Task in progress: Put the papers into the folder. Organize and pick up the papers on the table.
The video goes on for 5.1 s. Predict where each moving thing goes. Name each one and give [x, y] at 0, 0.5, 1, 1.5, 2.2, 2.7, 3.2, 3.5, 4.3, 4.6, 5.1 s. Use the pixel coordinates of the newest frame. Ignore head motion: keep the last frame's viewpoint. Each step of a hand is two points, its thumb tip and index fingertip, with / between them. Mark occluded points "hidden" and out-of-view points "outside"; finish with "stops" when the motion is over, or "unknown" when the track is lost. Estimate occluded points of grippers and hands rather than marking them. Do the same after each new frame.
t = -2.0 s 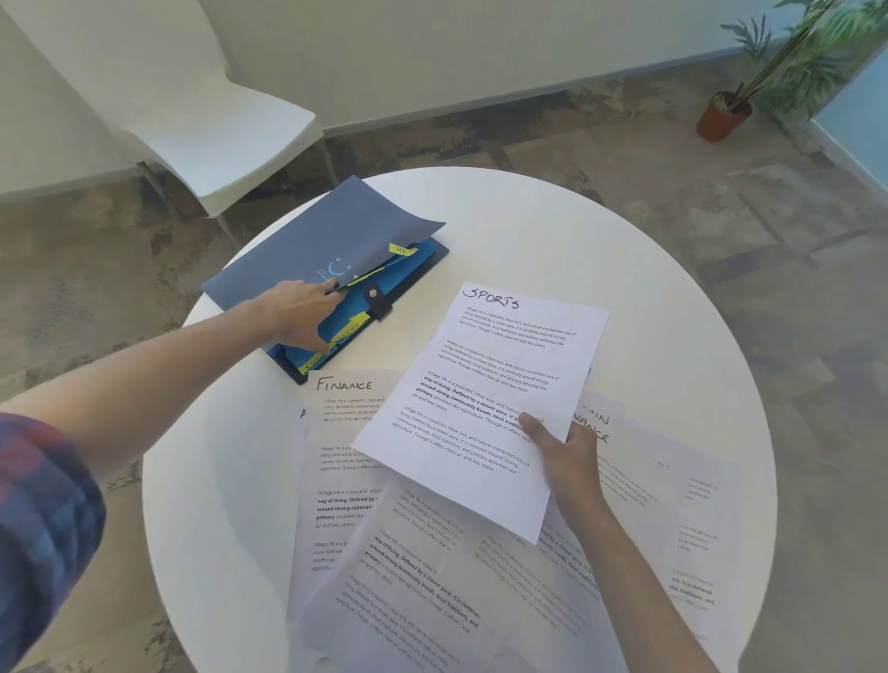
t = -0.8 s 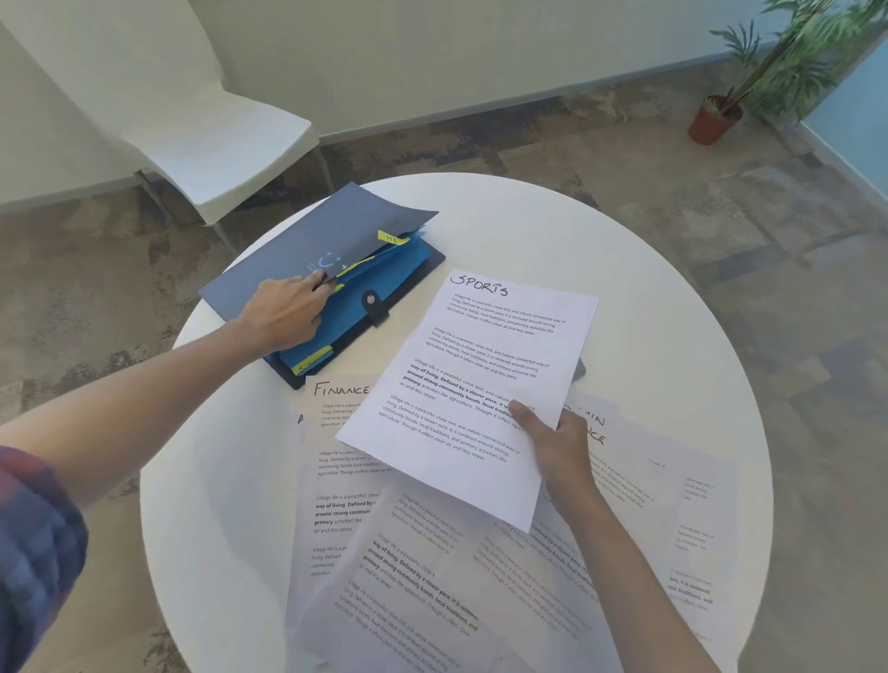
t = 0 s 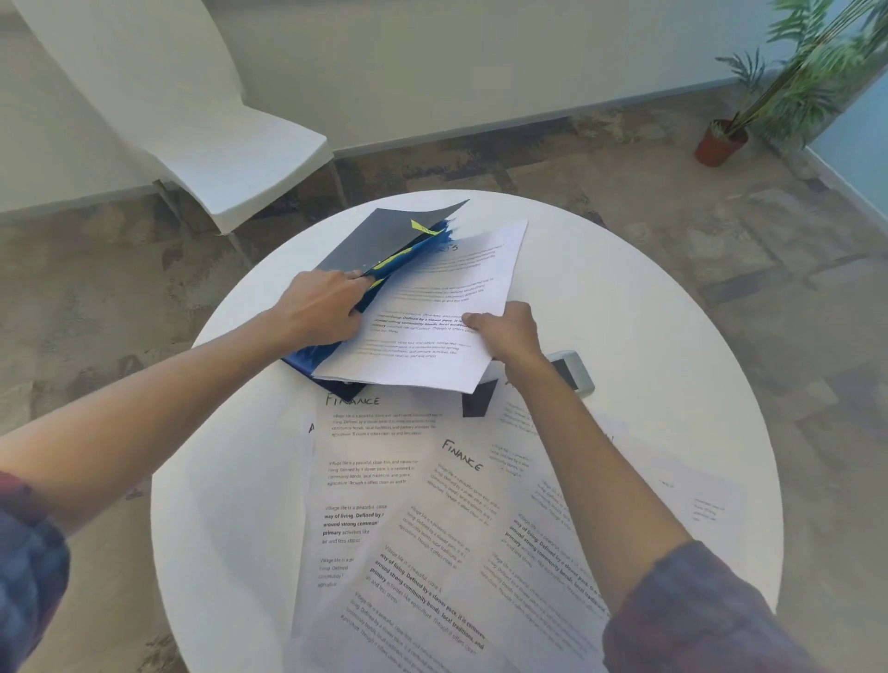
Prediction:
blue expanding folder: [372, 271] [392, 280] [397, 282] [403, 279] [386, 302] [379, 297] [365, 302] stops
papers headed SPORTS: [427, 311] [425, 307] [427, 313] [428, 292] [437, 324] hidden hidden hidden hidden hidden hidden
sheet headed FINANCE: [562, 552] [562, 552] [562, 552] [562, 552] [562, 552] [562, 552] [562, 552] [562, 552] outside outside outside
left hand: [359, 301]/[372, 278] [378, 308]/[384, 292] [393, 312]/[386, 304] [407, 317]/[397, 312] [408, 332]/[409, 327] [408, 334]/[408, 327] [404, 395]/[411, 344] [452, 491]/[435, 472] [523, 589]/[501, 560] [529, 614]/[543, 608] [479, 588]/[450, 563]
right hand: [468, 316]/[471, 307] [444, 304]/[455, 305] [445, 298]/[446, 304] [417, 299]/[419, 307] [446, 361]/[445, 357] [451, 404]/[432, 362] [504, 488]/[491, 475] [560, 546]/[552, 529] [597, 617]/[608, 581] [627, 616]/[644, 573] [651, 629]/[652, 597]

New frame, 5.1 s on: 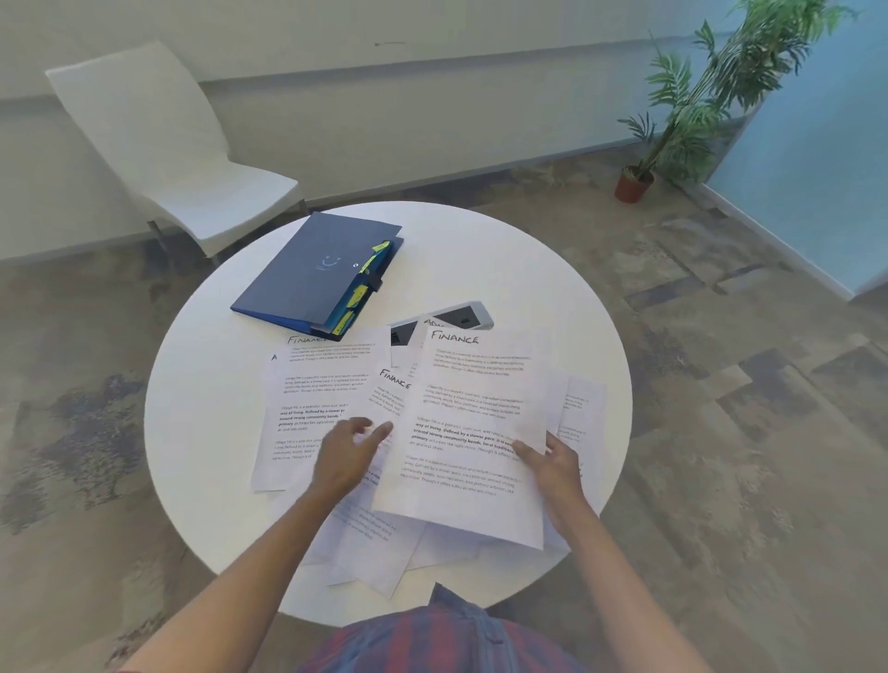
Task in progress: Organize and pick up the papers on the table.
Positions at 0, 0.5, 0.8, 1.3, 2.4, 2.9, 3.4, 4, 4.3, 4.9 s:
sheet headed FINANCE: [468, 430] [464, 450] [454, 440] [424, 401] [414, 405] [409, 385] [406, 386] [429, 386] [434, 376] [429, 378]
sheet headed FINANCE: [364, 455] [362, 454] [362, 457] [358, 399] [431, 406] hidden hidden hidden hidden hidden
sheet headed FINANCE: [314, 405] [314, 405] [314, 405] [314, 405] [314, 405] [314, 405] [314, 405] [314, 405] [330, 413] [334, 429]
left hand: [388, 425]/[373, 426] [366, 468]/[328, 437] [361, 447]/[358, 442] [370, 394]/[375, 364] [379, 401]/[388, 382] [389, 391]/[393, 375] [390, 391]/[394, 383] [334, 391]/[317, 392] [343, 439]/[316, 404] [331, 430]/[273, 427]
right hand: [512, 446]/[515, 431] [514, 462]/[516, 446] [507, 455]/[506, 440] [492, 417]/[489, 404] [475, 399]/[470, 391] [463, 396]/[468, 380] [462, 402]/[464, 395] [491, 384]/[490, 381] [498, 382]/[497, 379] [486, 387]/[487, 384]

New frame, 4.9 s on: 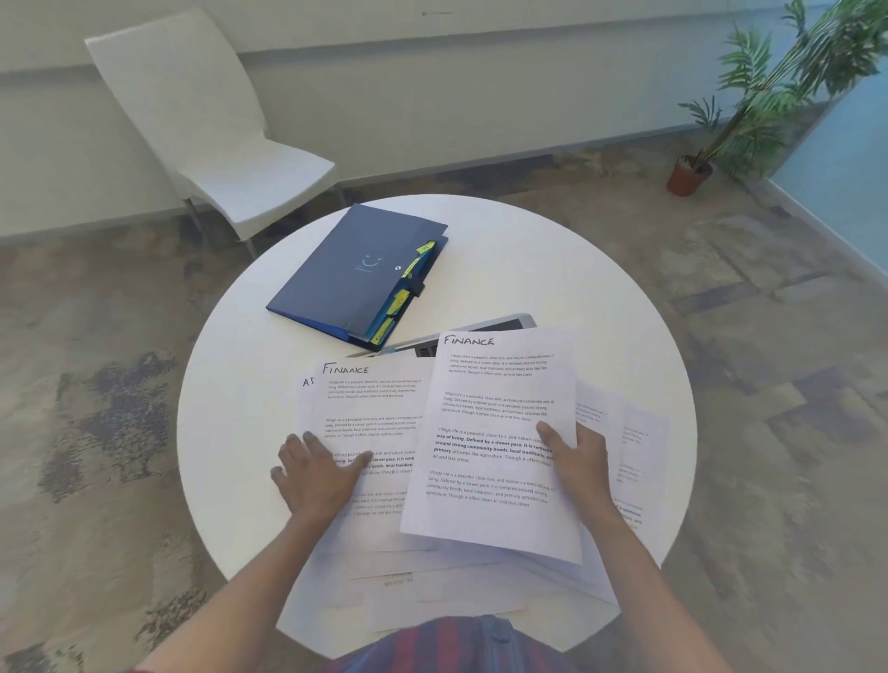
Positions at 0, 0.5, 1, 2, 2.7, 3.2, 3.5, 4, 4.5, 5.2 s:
sheet headed FINANCE: [497, 438] [505, 437] [492, 427] [468, 395] [469, 409] [473, 419] [470, 419] [425, 345] [487, 352] [458, 418]
sheet headed FINANCE: [369, 447] [380, 457] [370, 452] [459, 470] hidden hidden hidden hidden hidden hidden
left hand: [368, 452]/[307, 443] [345, 453]/[323, 432] [355, 408]/[364, 405] [411, 389]/[420, 373] [430, 390]/[432, 375] [432, 392]/[432, 374] [431, 398]/[430, 382] [375, 354]/[373, 339] [360, 353]/[358, 333] [381, 433]/[383, 420]
right hand: [541, 424]/[541, 418] [547, 425]/[547, 417] [540, 413]/[536, 406] [525, 387]/[549, 353] [513, 400]/[517, 382] [517, 398]/[520, 387] [516, 410]/[517, 397] [523, 409]/[525, 393] [552, 405]/[556, 389] [519, 454]/[529, 443]

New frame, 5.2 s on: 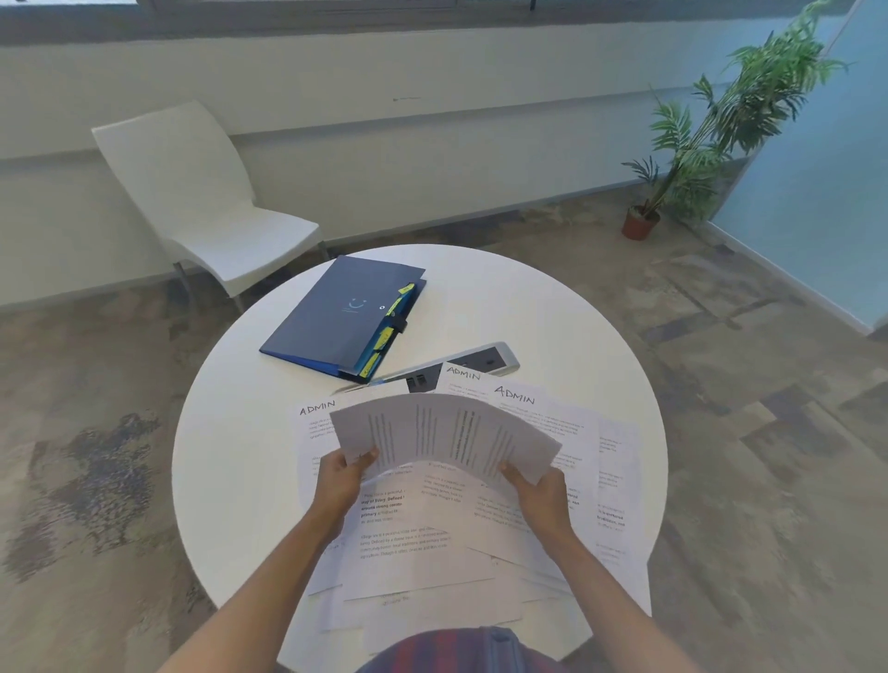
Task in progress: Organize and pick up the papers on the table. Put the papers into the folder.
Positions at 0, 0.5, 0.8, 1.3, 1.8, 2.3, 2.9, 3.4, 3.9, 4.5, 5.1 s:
sheet headed FINANCE: [444, 433] [452, 429] [451, 426] [481, 421] [489, 408] [478, 407] [468, 386] [468, 376] stops
left hand: [373, 452]/[374, 440] [365, 411]/[376, 415] [385, 381]/[400, 386] [416, 358]/[401, 320] [440, 410]/[444, 405] [432, 414]/[437, 416] [401, 364]/[406, 374] [365, 352]/[368, 348] [359, 365]/[367, 337] [348, 351]/[351, 348] [354, 364]/[357, 334]
right hand: [503, 461]/[511, 451] [519, 430]/[525, 430] [517, 422]/[520, 406] [515, 408]/[516, 420] [525, 397]/[522, 394] [516, 399]/[512, 398] [500, 390]/[500, 387] [495, 376]/[495, 377] stops

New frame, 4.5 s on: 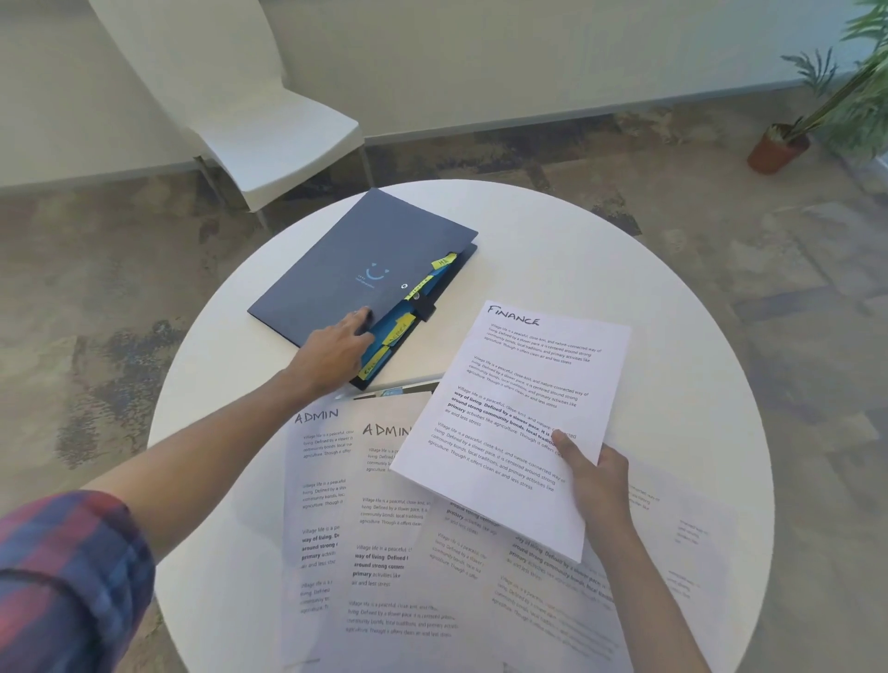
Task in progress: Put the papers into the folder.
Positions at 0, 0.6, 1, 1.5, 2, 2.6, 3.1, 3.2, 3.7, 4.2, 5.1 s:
sheet headed FINANCE: [516, 420] [507, 426] [506, 424] [507, 427] [511, 426] [511, 420] [511, 425] [510, 421] [510, 426] [509, 423] [498, 393]
left hand: [360, 349]/[367, 340] [368, 363]/[376, 321] [358, 352]/[370, 319] [396, 344]/[384, 337] [432, 309]/[400, 300] [446, 326]/[443, 307] [388, 325]/[366, 297] [397, 331]/[366, 293] [395, 325]/[374, 291] [367, 300]/[407, 267] [358, 292]/[366, 272]
right hand: [556, 431]/[556, 430] [546, 435]/[547, 434] [546, 434]/[546, 432] [548, 434]/[548, 434] [550, 433]/[550, 428] [553, 428]/[551, 423] [551, 430]/[551, 428] [550, 428]/[549, 426] [551, 431]/[551, 424] [551, 430]/[552, 422] [541, 403]/[538, 400]

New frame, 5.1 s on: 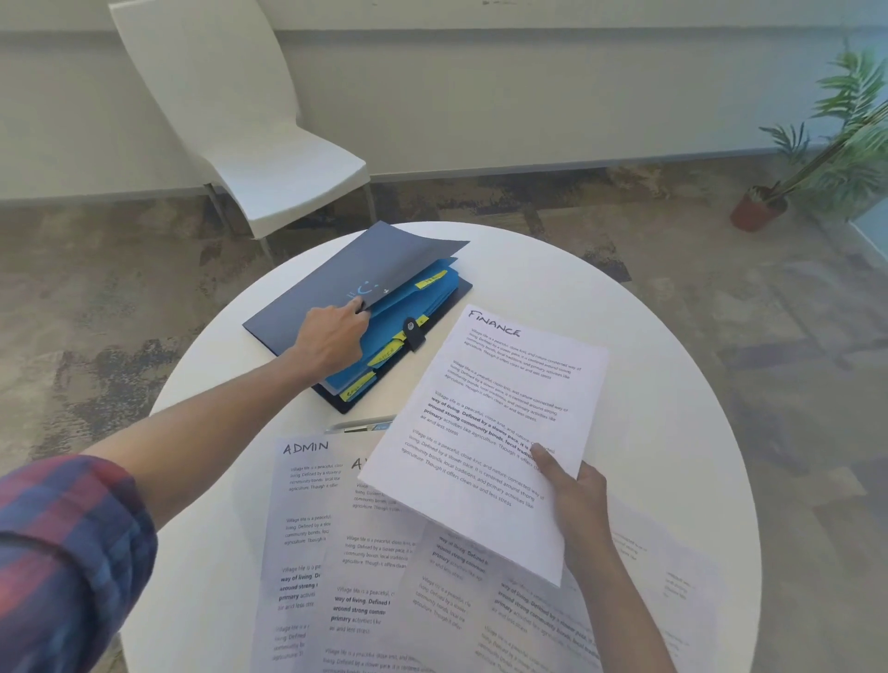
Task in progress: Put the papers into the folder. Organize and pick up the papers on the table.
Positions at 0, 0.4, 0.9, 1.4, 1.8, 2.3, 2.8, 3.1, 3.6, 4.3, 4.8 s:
blue expanding folder: [361, 308] [364, 308] [378, 321] [375, 324] [387, 342] [395, 344] [375, 321] [371, 316] [370, 329] stops
sheet headed FINANCE: [490, 434] [456, 372] [429, 363] [434, 366] [427, 367] [418, 367] hidden hidden hidden hidden hidden
left hand: [357, 327]/[366, 308] [365, 320]/[371, 301] [372, 336]/[368, 348] [378, 337]/[371, 348] [387, 348]/[386, 361] [399, 353]/[395, 366] [392, 348]/[394, 346] [400, 394]/[413, 352] [450, 622]/[430, 555] [503, 654]/[459, 590] [505, 664]/[504, 634]
right hand: [531, 446]/[529, 443] [495, 375]/[496, 374] [464, 345]/[468, 346] [475, 354]/[474, 365] [432, 347]/[439, 360] [430, 362]/[434, 352] [437, 378]/[435, 374] [463, 461]/[458, 452] [487, 626]/[500, 573] outside outside

